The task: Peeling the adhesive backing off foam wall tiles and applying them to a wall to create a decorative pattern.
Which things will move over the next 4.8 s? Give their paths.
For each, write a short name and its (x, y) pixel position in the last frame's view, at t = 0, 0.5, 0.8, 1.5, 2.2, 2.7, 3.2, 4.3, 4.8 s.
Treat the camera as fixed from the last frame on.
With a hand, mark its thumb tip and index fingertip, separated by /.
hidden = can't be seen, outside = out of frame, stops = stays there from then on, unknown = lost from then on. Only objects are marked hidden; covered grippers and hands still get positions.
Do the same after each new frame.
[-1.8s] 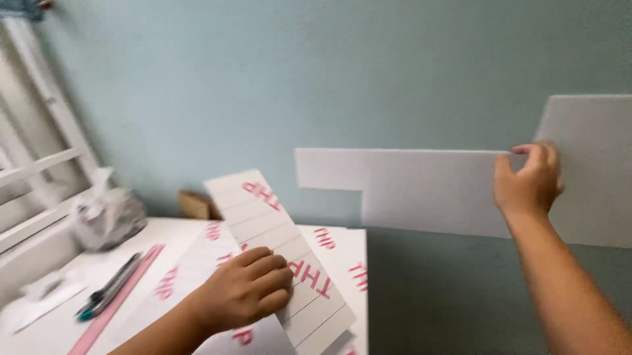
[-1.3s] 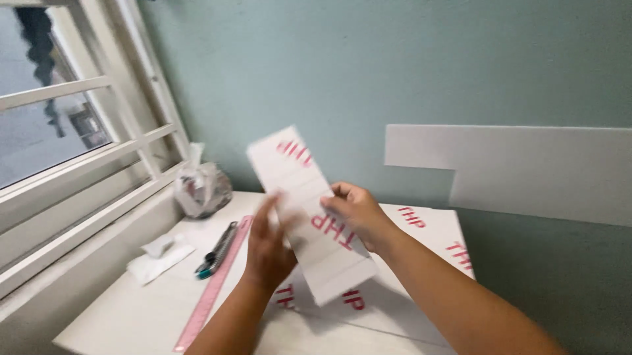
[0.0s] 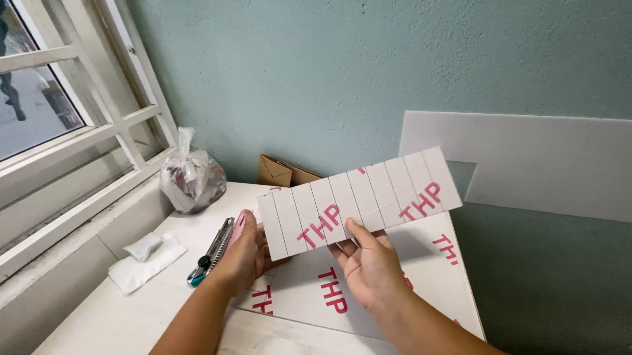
narrow lined foam tile strip with THP backing: (357, 202) (409, 219) (315, 236) (305, 195) (284, 209) (281, 200) (336, 194) (288, 278) (291, 276)
large foam sheet with red THP print: (355, 276) (355, 276) (355, 276) (355, 276) (355, 276) (355, 276) (337, 257) (390, 275) (394, 274)
left hand: (247, 209)/(284, 211) (274, 221)/(276, 212) (292, 226)/(289, 195) (275, 197)/(292, 199) (279, 221)/(285, 219) (279, 214)/(287, 217) (261, 215)/(256, 204) (261, 245)/(259, 232) (261, 261)/(258, 233)
right hand: (349, 221)/(355, 218) (372, 218)/(392, 206) (343, 236)/(333, 243) (332, 233)/(338, 233) (290, 307)/(279, 250) (307, 282)/(314, 217) (347, 233)/(354, 225) (284, 286)/(298, 247) (298, 285)/(301, 247)

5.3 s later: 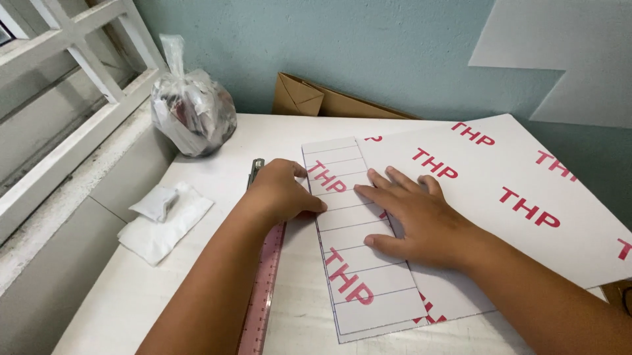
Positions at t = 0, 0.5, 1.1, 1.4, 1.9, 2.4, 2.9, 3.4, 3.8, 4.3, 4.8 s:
narrow lined foam tile strip with THP backing: (355, 227) (355, 229) (355, 229) (355, 229) (354, 230) (358, 231) (358, 230) (359, 231) (361, 230) (347, 228) (352, 127)
left hand: (315, 210)/(301, 175) (317, 219)/(304, 177) (317, 220)/(304, 178) (317, 220)/(305, 178) (320, 222)/(311, 169) (330, 222)/(320, 176) (330, 225)/(320, 176) (331, 223)/(317, 174) (338, 200)/(307, 173) (331, 190)/(320, 174) (325, 135)/(326, 143)
right hand: (366, 240)/(359, 192) (367, 248)/(361, 194) (367, 249)/(361, 195) (366, 251)/(362, 195) (365, 249)/(365, 187) (365, 251)/(369, 189) (369, 247)/(370, 188) (370, 248)/(371, 190) (369, 250)/(373, 189) (379, 203)/(403, 153) (394, 184)/(395, 157)

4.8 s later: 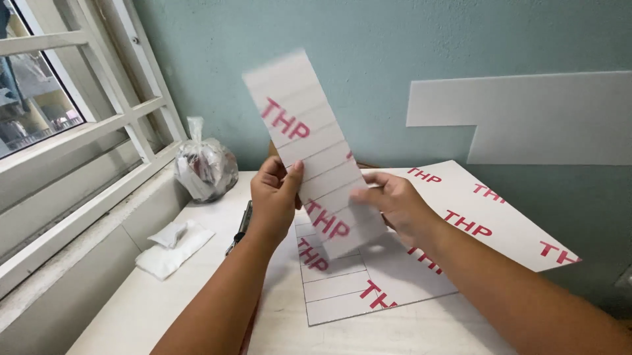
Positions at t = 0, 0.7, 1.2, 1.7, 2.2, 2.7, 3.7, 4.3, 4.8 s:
narrow lined foam tile strip with THP backing: (316, 158) (342, 162) (296, 152) (328, 125) (340, 127) (333, 124) (301, 164) (294, 156) (294, 159)
left hand: (298, 163)/(300, 170) (320, 180)/(318, 158) (310, 172)/(301, 167) (307, 175)/(305, 159) (314, 190)/(322, 176) (364, 186)/(346, 150) (297, 181)/(340, 186) (314, 183)/(308, 172) (311, 180)/(306, 170)
right hand: (348, 194)/(352, 181) (385, 194)/(352, 208) (366, 192)/(362, 182) (371, 182)/(372, 173) (380, 181)/(381, 173) (376, 179)/(379, 170) (333, 251)/(324, 209) (337, 230)/(324, 210) (347, 214)/(327, 211)

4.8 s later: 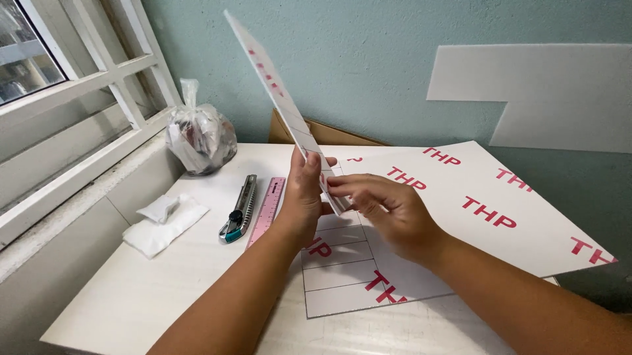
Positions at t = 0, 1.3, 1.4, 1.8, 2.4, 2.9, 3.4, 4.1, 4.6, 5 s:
narrow lined foam tile strip with THP backing: (293, 126) (323, 153) (324, 153) (350, 191) (311, 136) (305, 151) (316, 158) (316, 159) (317, 157) (321, 158)
left hand: (313, 152)/(308, 141) (296, 142)/(350, 167) (296, 141)/(351, 167) (309, 156)/(372, 205) (266, 159)/(298, 139) (321, 168)/(287, 128) (336, 172)/(315, 135) (340, 181)/(309, 133) (345, 183)/(310, 128) (341, 177)/(316, 137)
right hand: (353, 193)/(330, 189) (344, 210)/(332, 196) (342, 203)/(329, 195) (414, 144)/(457, 137) (405, 151)/(410, 158) (357, 179)/(362, 179) (368, 175)/(350, 175) (352, 189)/(343, 179) (352, 186)/(344, 178) (356, 187)/(351, 176)

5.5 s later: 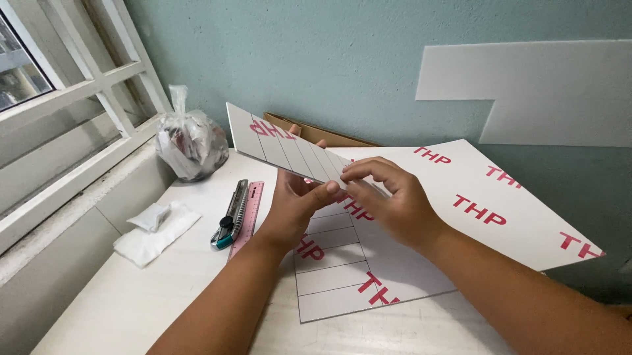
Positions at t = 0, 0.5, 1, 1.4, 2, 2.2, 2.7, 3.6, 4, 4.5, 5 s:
right hand: (350, 180)/(341, 174) (346, 188)/(338, 176) (348, 185)/(339, 176) (354, 177)/(340, 177) (349, 185)/(340, 176) (358, 170)/(342, 177) (355, 175)/(341, 178) (346, 184)/(339, 179) (346, 186)/(343, 183) (349, 185)/(348, 188) (350, 183)/(349, 189)

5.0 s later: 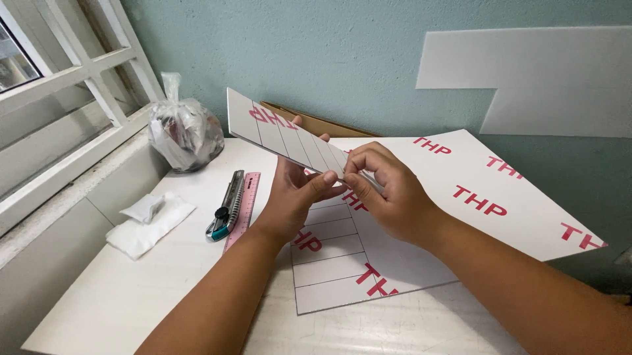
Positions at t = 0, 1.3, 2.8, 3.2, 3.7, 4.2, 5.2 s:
narrow lined foam tile strip with THP backing: (314, 152) (315, 153) (313, 155) (317, 157) (322, 160) (312, 147) (297, 139)
left hand: (334, 174)/(299, 123) (332, 179)/(319, 135) (320, 173)/(324, 134) (318, 173)/(323, 132) (319, 175)/(329, 138) (347, 190)/(326, 137) (331, 156)/(289, 135)

